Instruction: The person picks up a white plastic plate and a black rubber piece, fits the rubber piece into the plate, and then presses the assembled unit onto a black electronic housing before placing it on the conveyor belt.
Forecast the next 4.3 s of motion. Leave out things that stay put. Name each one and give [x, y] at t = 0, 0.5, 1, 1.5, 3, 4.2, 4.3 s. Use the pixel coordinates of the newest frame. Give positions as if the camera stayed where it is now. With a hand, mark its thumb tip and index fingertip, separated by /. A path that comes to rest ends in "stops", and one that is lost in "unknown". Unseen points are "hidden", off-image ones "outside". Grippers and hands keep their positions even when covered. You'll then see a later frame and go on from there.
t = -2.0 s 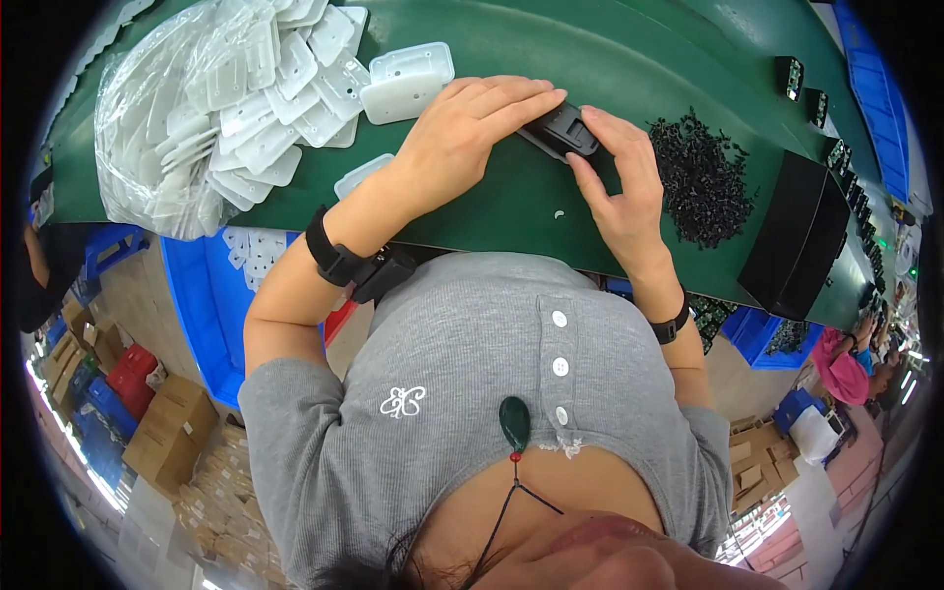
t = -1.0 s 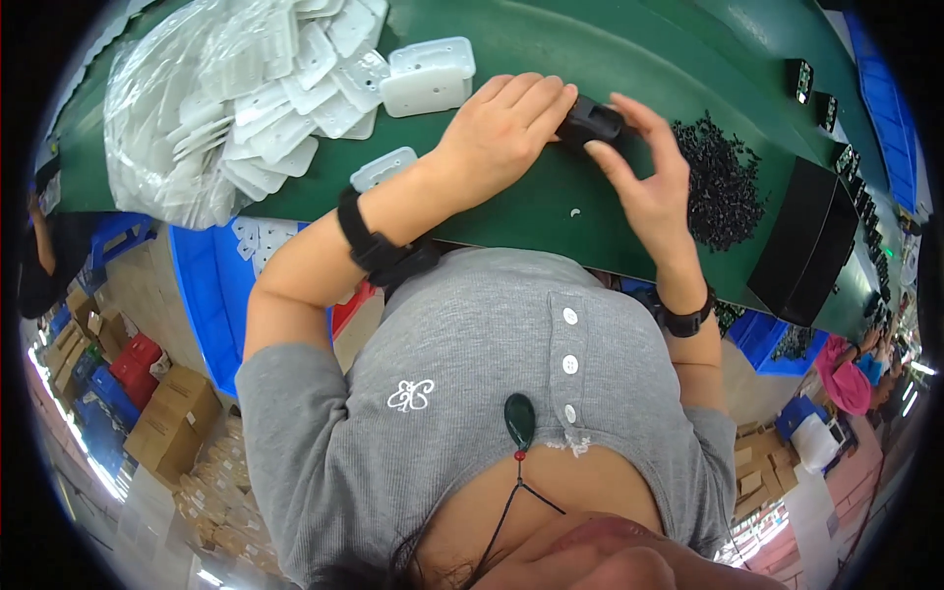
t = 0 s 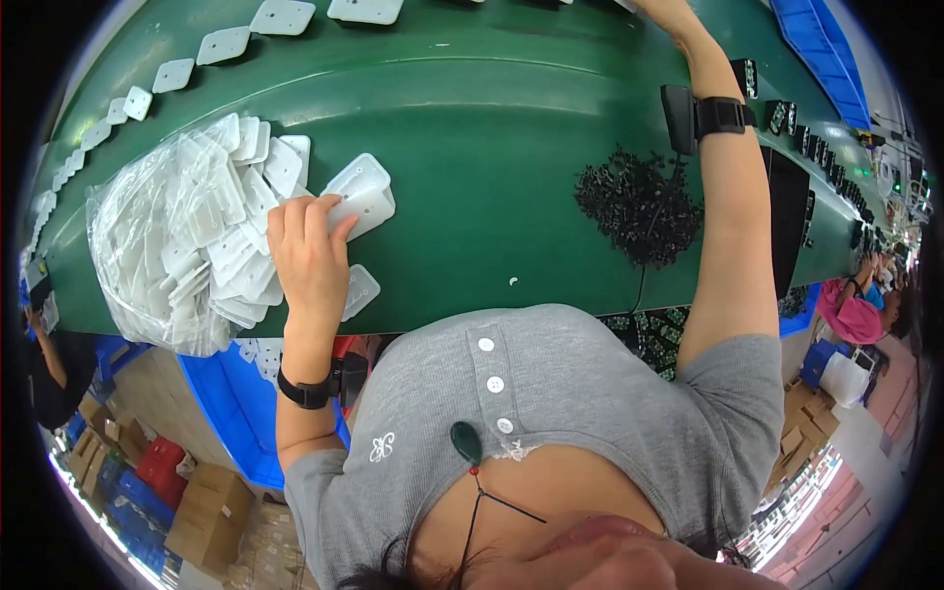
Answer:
white plastic plate: [364, 212] [413, 218] [433, 204] [455, 244] [511, 241] [493, 187] [487, 185]
small black rubber piece: hidden hidden hidden hidden [512, 210] [540, 200] [534, 201]
left hand: [347, 219]/[334, 199] [416, 248]/[408, 232] [442, 229]/[424, 192] [457, 225]/[452, 202] [496, 218]/[506, 210] [485, 193]/[466, 167] [486, 196]/[468, 169]
right hand: outside [619, 159]/[630, 136] [597, 173]/[604, 169] [580, 154]/[592, 148] [523, 213]/[524, 202] [550, 206]/[555, 203] [544, 207]/[550, 203]

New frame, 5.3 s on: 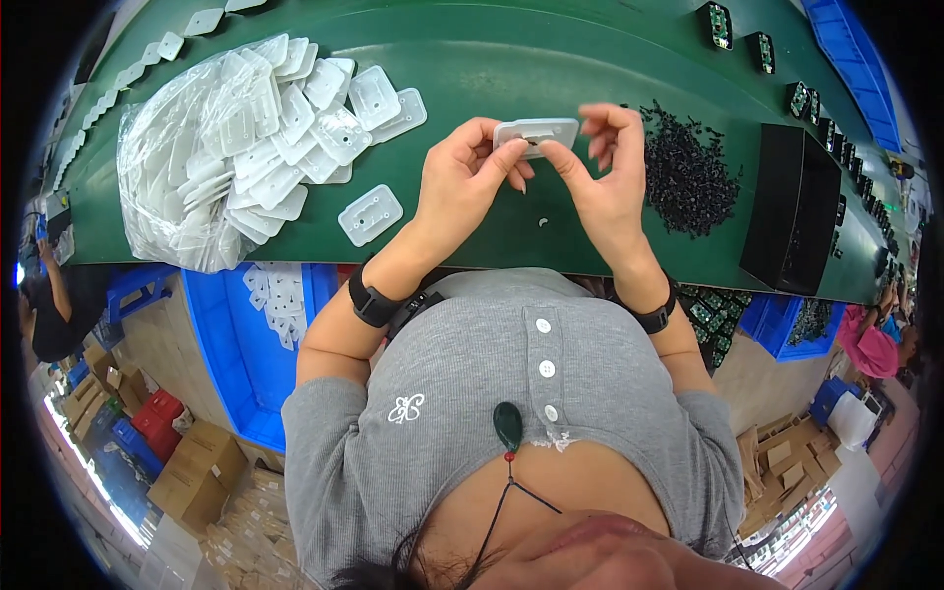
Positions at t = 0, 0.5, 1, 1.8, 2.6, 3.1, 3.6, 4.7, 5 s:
white plastic plate: [535, 137] [500, 117] [487, 121] hidden hidden [531, 86] outside hidden hidden
black electronic housing: hidden hidden outside [506, 112] [509, 112] [520, 67] outside hidden hidden
white plastic plate: [373, 97] [373, 97] [373, 97] [373, 97] [373, 97] [373, 97] [380, 95] [404, 107] [457, 110]
white plastic plate: hidden hidden hidden [631, 76] [631, 76] [631, 76] [631, 76] [617, 96] [611, 97]
small black rubber piece: [533, 142] [490, 111] [483, 111] hidden hidden hidden hidden hidden hidden
left hand: [520, 143]/[521, 139] [469, 95]/[479, 96] [508, 142]/[473, 81] [463, 127]/[487, 79] [463, 140]/[491, 94] [509, 108]/[497, 87] [404, 126]/[375, 85] [411, 123]/[417, 89] [448, 128]/[456, 89]
right hand: [544, 139]/[568, 123] [558, 78]/[580, 40] outside [531, 126]/[517, 86] [520, 130]/[500, 93] [527, 98]/[535, 49] outside [614, 88]/[627, 71] [606, 128]/[612, 113]

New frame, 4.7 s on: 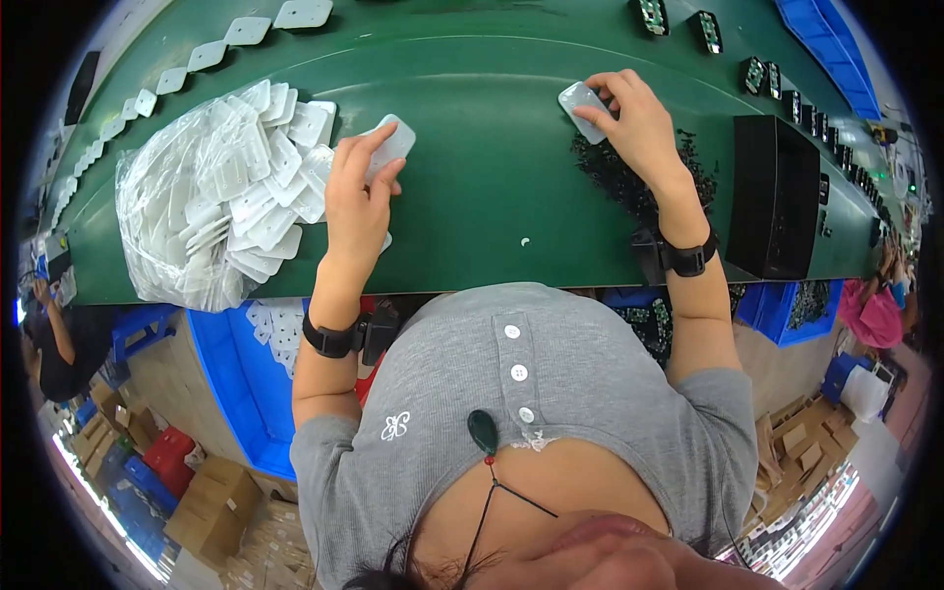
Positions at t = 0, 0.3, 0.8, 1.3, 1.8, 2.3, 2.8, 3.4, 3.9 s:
white plastic plate: [385, 146] [435, 145] [489, 164] [502, 135] [512, 145] [506, 161] [518, 157] [454, 128] [461, 129]
black electronic housing: [651, 15] [651, 15] [651, 15] [651, 15] [651, 15] [651, 15] [651, 15] outside [523, 87]
small black rubber piece: hidden hidden hidden [516, 146] [507, 155] [505, 158] [503, 160] [455, 126] [472, 127]
left hand: [393, 159]/[395, 127] [428, 161]/[432, 124] [480, 173]/[488, 159] [513, 155]/[510, 142] [497, 160]/[498, 141] [495, 165]/[492, 167] [489, 158]/[497, 159] [475, 135]/[433, 93] [440, 147]/[447, 106]
right hand: [583, 104]/[595, 86] [578, 145]/[583, 129] [566, 146]/[577, 143] [528, 143]/[528, 139] [517, 156]/[531, 152] [508, 170]/[524, 167] [509, 169]/[528, 158] [573, 1]/outside [540, 106]/[536, 71]

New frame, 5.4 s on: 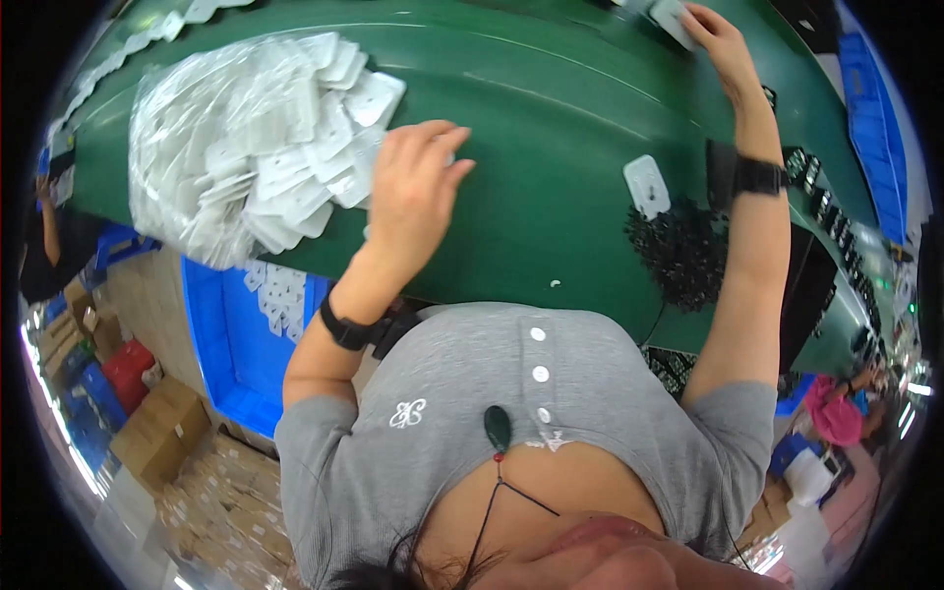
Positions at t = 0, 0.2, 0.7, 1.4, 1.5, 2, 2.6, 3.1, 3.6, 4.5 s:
white plastic plate: [646, 187] [646, 187] [644, 204] [599, 185] [585, 179] [564, 195] [559, 179] [554, 182] [561, 196] [530, 161]
small black rubber piece: hidden hidden hidden [729, 201] [721, 190] [569, 192] [557, 186] [546, 183] [534, 170] [515, 151]
left hand: [470, 167]/[470, 135] [509, 169]/[521, 141] [627, 192]/[656, 178] [581, 187]/[584, 176] [576, 182]/[578, 161] [556, 195]/[571, 180] [548, 189]/[557, 187] [537, 185]/[538, 170] [545, 188]/[540, 190] [499, 132]/[504, 137]
right hand: [680, 15]/[676, 8] [664, 0]/outside [748, 162]/[752, 149] [730, 204]/[734, 202] [716, 199]/[719, 196] [577, 205]/[581, 169] [569, 188]/[577, 187] [562, 191]/[574, 194] [570, 199]/[591, 199] [628, 113]/[657, 92]

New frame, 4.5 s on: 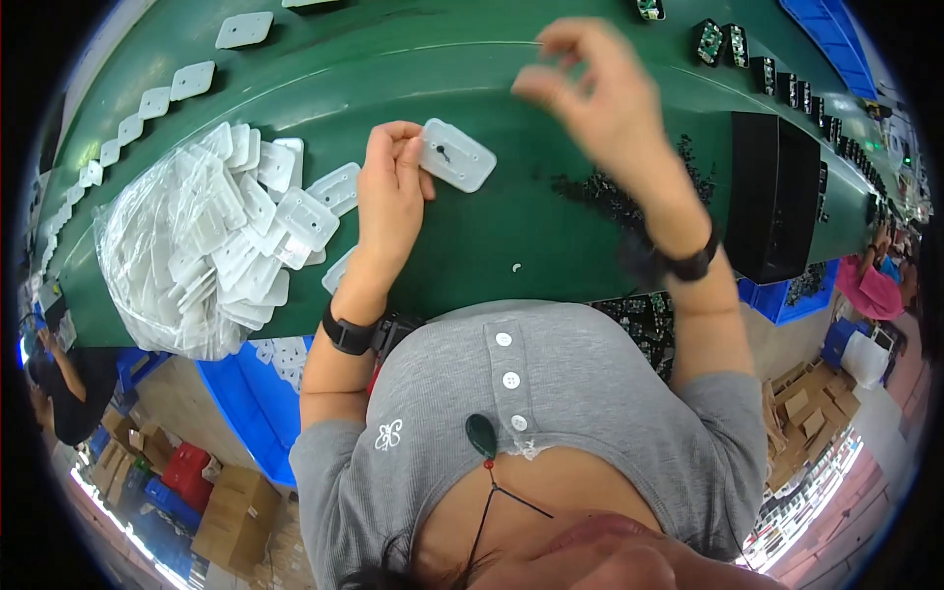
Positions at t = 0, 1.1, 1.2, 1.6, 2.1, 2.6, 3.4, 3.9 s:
white plastic plate: [456, 155] [476, 145] hidden hidden hidden hidden [508, 108] outside
black electronic housing: [649, 7] [501, 127] [486, 137] [487, 135] [485, 136] [488, 136] [499, 87] outside
left hand: [418, 137]/[426, 139] [431, 156]/[450, 112] [426, 158]/[454, 112] [444, 172]/[464, 121] [424, 155]/[463, 111] [427, 161]/[471, 119] [500, 141]/[477, 121] [352, 213]/[292, 189]
right hand: [537, 69]/[560, 36] [522, 144]/[508, 107] [506, 151]/[488, 117] [509, 153]/[483, 124] [505, 149]/[484, 117] [508, 154]/[486, 124] [501, 112]/[511, 56] outside

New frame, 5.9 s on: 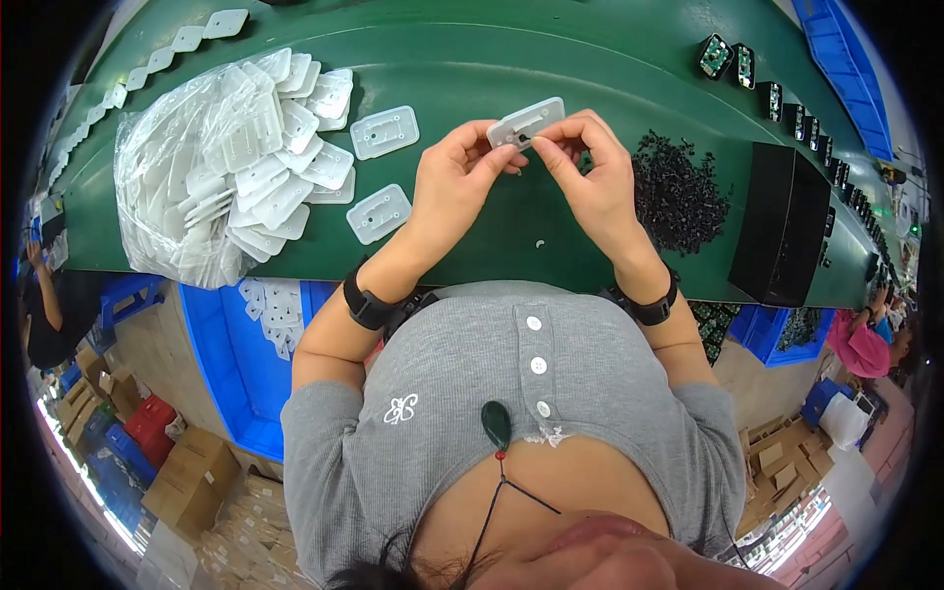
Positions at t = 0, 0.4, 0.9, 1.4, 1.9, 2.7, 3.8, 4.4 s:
white plastic plate: [527, 124] [525, 129] [552, 144] [490, 118] [516, 111] hidden [629, 2] hidden
black electronic housing: [714, 56] [714, 56] [714, 56] [704, 48] [622, 99] [505, 109] outside hidden
small black rubber piece: [524, 137] [530, 140] [537, 144] [527, 125] [517, 108] hidden hidden hidden
left hand: [509, 146]/[513, 128] [510, 144]/[511, 145] [520, 144]/[521, 137] [500, 91]/[487, 73] [499, 133]/[512, 86] [460, 142]/[489, 99] [373, 161]/[354, 126] [376, 150]/[362, 114]
right hand: [536, 143]/[545, 137] [528, 150]/[539, 148] [541, 155]/[559, 136] [688, 25]/[720, 14] [612, 107]/[628, 76] [519, 131]/[508, 99] outside [643, 39]/[647, 19]

